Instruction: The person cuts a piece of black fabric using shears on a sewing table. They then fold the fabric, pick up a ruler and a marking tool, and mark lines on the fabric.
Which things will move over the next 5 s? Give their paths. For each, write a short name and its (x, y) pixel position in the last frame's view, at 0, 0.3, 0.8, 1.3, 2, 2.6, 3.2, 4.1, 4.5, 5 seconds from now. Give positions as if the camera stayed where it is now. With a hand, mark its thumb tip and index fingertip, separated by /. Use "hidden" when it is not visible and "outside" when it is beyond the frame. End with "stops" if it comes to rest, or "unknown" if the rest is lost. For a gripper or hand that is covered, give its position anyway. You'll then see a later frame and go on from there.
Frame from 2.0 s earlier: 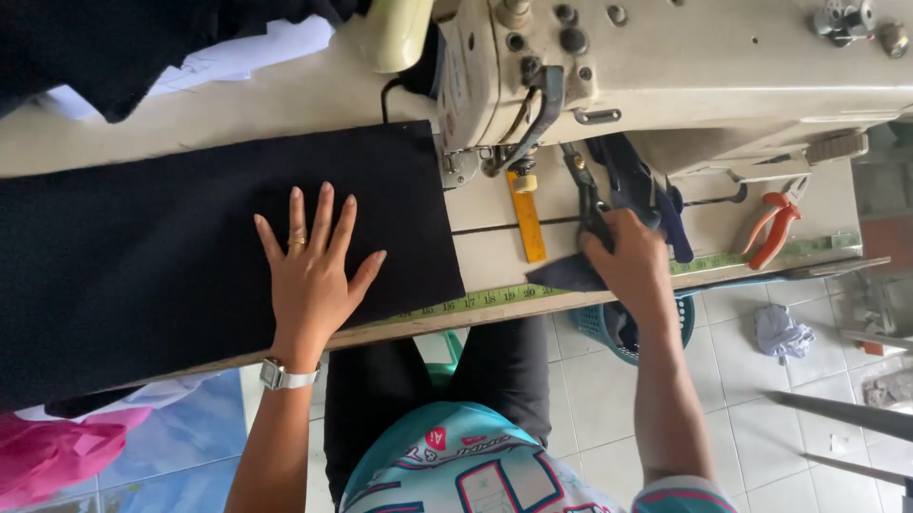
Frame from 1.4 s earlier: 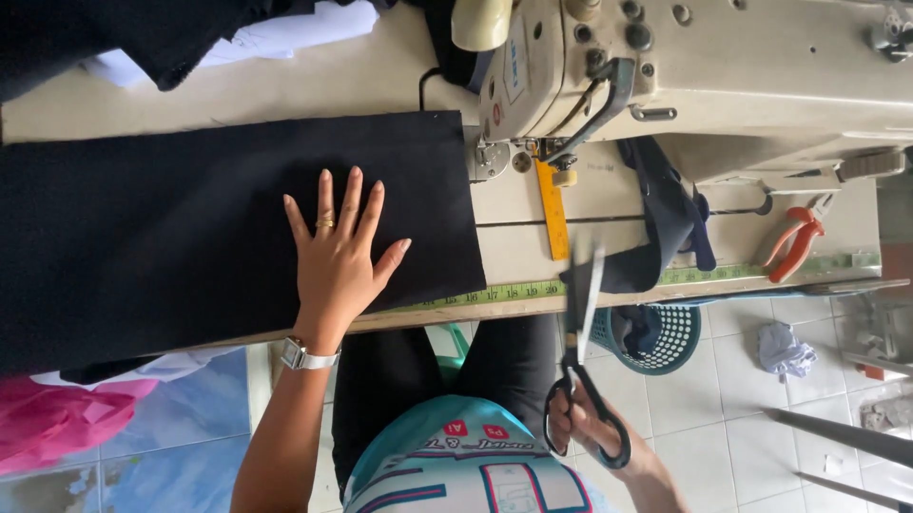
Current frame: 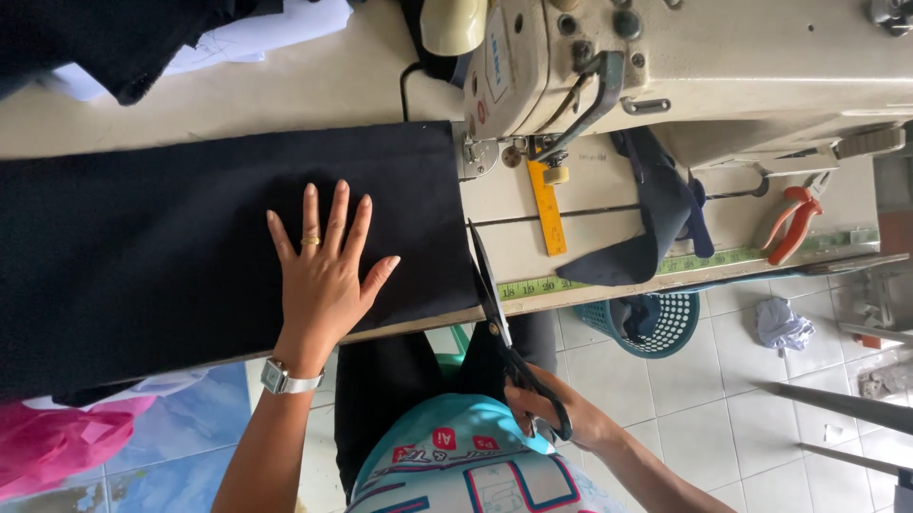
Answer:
black tailor's shears: (504, 339) (508, 343) (490, 343) (486, 344) (490, 349) (488, 332) (501, 332) (491, 322) (492, 324) (494, 329)
black fabric panel: (235, 249) (235, 249) (235, 249) (235, 249) (220, 260) stops
left hand: (398, 259)/(367, 196) (396, 254)/(366, 194) (394, 261)/(363, 200) (392, 263)/(361, 201) (392, 270)/(361, 208) (393, 274)/(368, 214) (394, 292)/(371, 227) unknown
right hand: (510, 392)/(512, 402) (526, 407)/(531, 414) (494, 393)/(498, 408) (486, 390)/(495, 414) (485, 403)/(500, 424) (484, 377)/(496, 398) (517, 391)/(524, 405) (500, 375)/(513, 389) (499, 381)/(512, 396) (507, 383)/(523, 394)

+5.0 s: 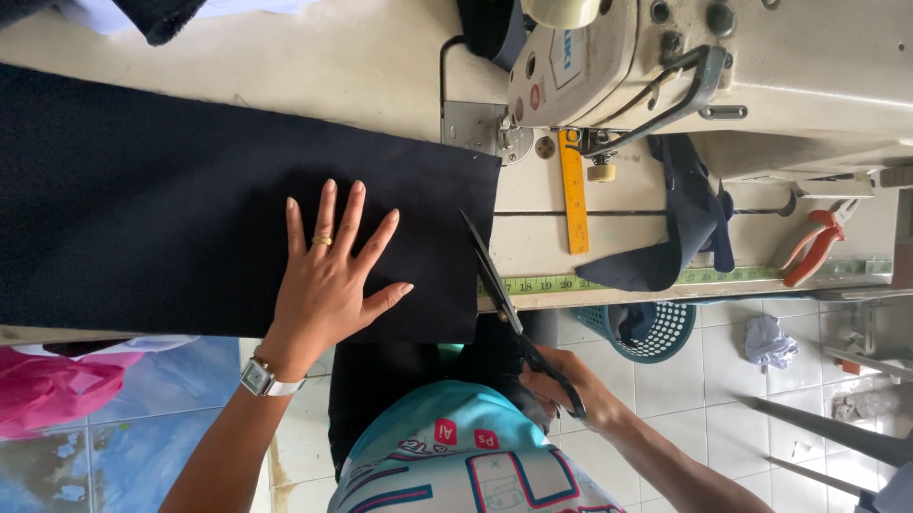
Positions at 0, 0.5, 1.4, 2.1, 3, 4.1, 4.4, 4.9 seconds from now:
black tailor's shears: (512, 321) (527, 324) (508, 304) (513, 308) (516, 287) (515, 280) (493, 282) (458, 306)
black fabric panel: (245, 221) (248, 216) (237, 212) (241, 216) (244, 214) (231, 209) stops
left hand: (410, 287)/(398, 211) (407, 295)/(400, 219) (406, 295)/(399, 218) (398, 302)/(396, 225) (399, 306)/(400, 230) stops
right hand: (521, 376)/(535, 389) (543, 375)/(556, 389) (525, 356)/(541, 373) (527, 356)/(534, 364) (544, 335)/(556, 337) (545, 329)/(558, 331) (508, 326)/(521, 330) (465, 354)/(480, 376)

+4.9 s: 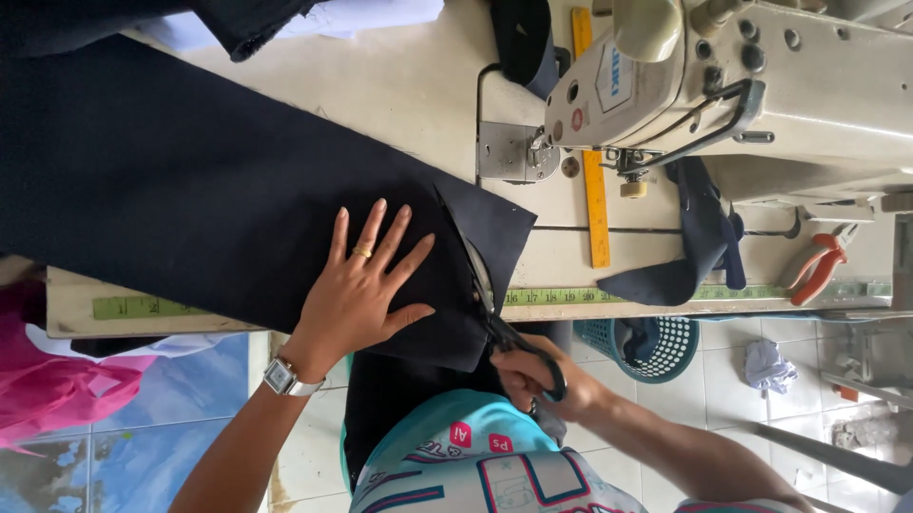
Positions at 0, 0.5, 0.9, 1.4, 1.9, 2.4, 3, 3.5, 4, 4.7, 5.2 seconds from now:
black tailor's shears: (488, 311) (471, 311) (530, 319) (522, 280) (523, 276) (510, 270) (504, 266) (479, 253) (449, 238) (426, 226) (419, 222)
black fabric panel: (278, 211) (278, 215) (283, 226) (274, 224) (267, 225) (259, 226) stops
left hand: (435, 313)/(437, 239) (434, 314)/(435, 239) (439, 351)/(439, 271) (429, 351)/(433, 274) unknown
right hand: (495, 357)/(509, 379) (477, 369)/(504, 395) (551, 368)/(562, 381) (549, 320)/(562, 322) (554, 321)/(571, 324) (540, 317)/(553, 304) (536, 310)/(547, 304) (519, 293)/(528, 288) (491, 282)/(506, 276) (468, 275)/(483, 268) (466, 261)/(481, 255)

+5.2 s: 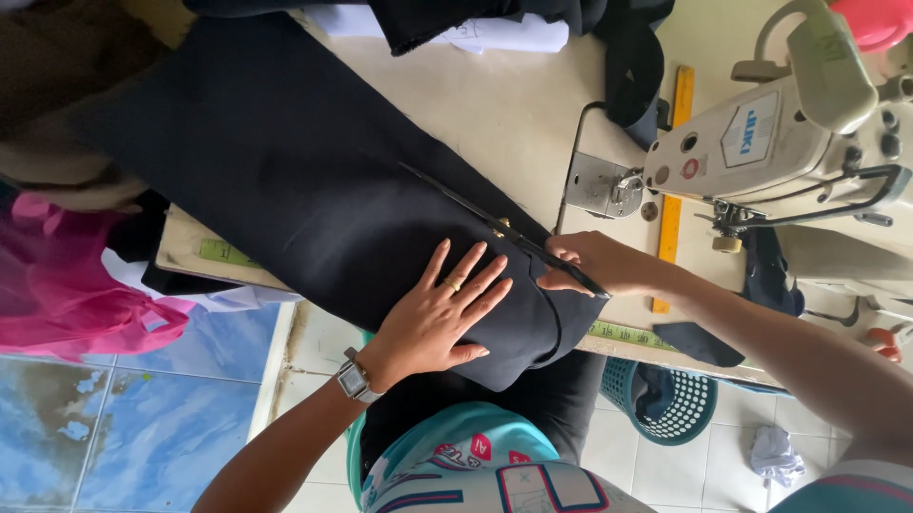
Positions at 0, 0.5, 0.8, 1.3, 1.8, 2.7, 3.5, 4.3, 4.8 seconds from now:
black tailor's shears: (506, 231) (486, 214) (472, 204) (484, 209) (633, 320) (582, 357) (563, 352) (559, 328) (531, 317)
black fabric panel: (342, 204) (342, 204) (342, 204) (342, 204) (350, 209) (364, 185) (379, 198) (367, 182) (350, 204)
right hand: (544, 276)/(559, 274) (524, 263)/(537, 257) (508, 250)/(528, 247) (519, 257)/(544, 252) (651, 386)/(660, 382) (596, 411)/(596, 430) (573, 405)/(567, 429) (573, 375)/(558, 395) (545, 364)/(533, 386)

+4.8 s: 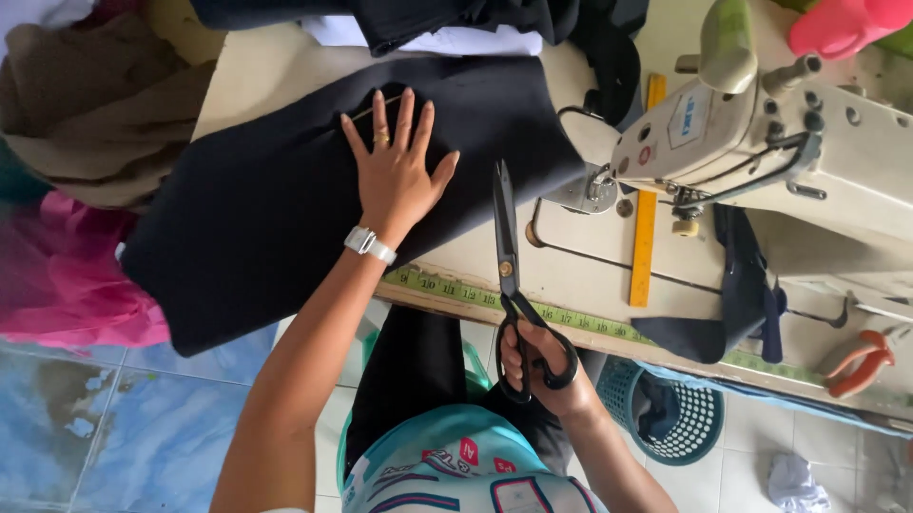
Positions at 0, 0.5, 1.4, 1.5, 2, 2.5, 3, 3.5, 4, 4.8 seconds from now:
black tailor's shears: (509, 279) (529, 260) (478, 334) (464, 355) (422, 334) (445, 319) (406, 317) (404, 313) (403, 303) (385, 283)
black fabric panel: (349, 188) (375, 182) (376, 158) (376, 158) (370, 159) (362, 159) stops
left hand: (458, 156)/(431, 102) (485, 147)/(472, 104) (344, 195)/(323, 151) (339, 193)/(323, 150) (330, 192)/(313, 149) (330, 192)/(311, 148) (328, 193)/(310, 148) (328, 191)/(309, 147) (328, 191)/(306, 146) (331, 192)/(314, 148)
right hand: (522, 322)/(511, 345) (544, 290)/(538, 317) (485, 386)/(482, 404) (470, 408)/(475, 426) (430, 382)/(440, 400) (454, 369)/(453, 390) (405, 371)/(413, 382) (399, 366)/(416, 381) (402, 360)/(414, 368) (381, 334)/(398, 353)

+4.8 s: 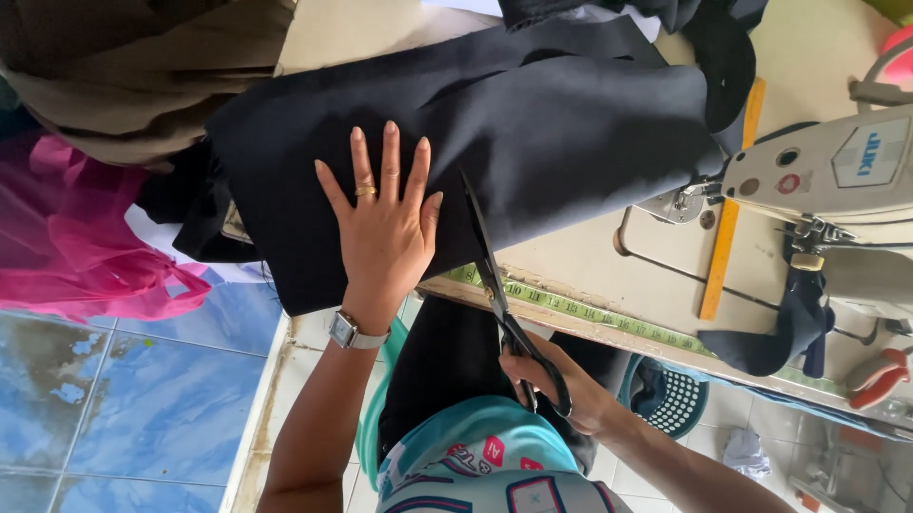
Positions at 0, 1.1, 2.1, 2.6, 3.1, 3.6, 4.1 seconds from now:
black tailor's shears: (499, 302) (487, 274) (488, 269) (488, 261) (483, 239) (482, 233) (517, 288)
right hand: (501, 361)/(514, 380) (493, 327)/(508, 360) (494, 326)/(491, 336) (492, 321)/(501, 334) (488, 296)/(497, 311) (486, 291)/(498, 307) (525, 365)/(530, 383)

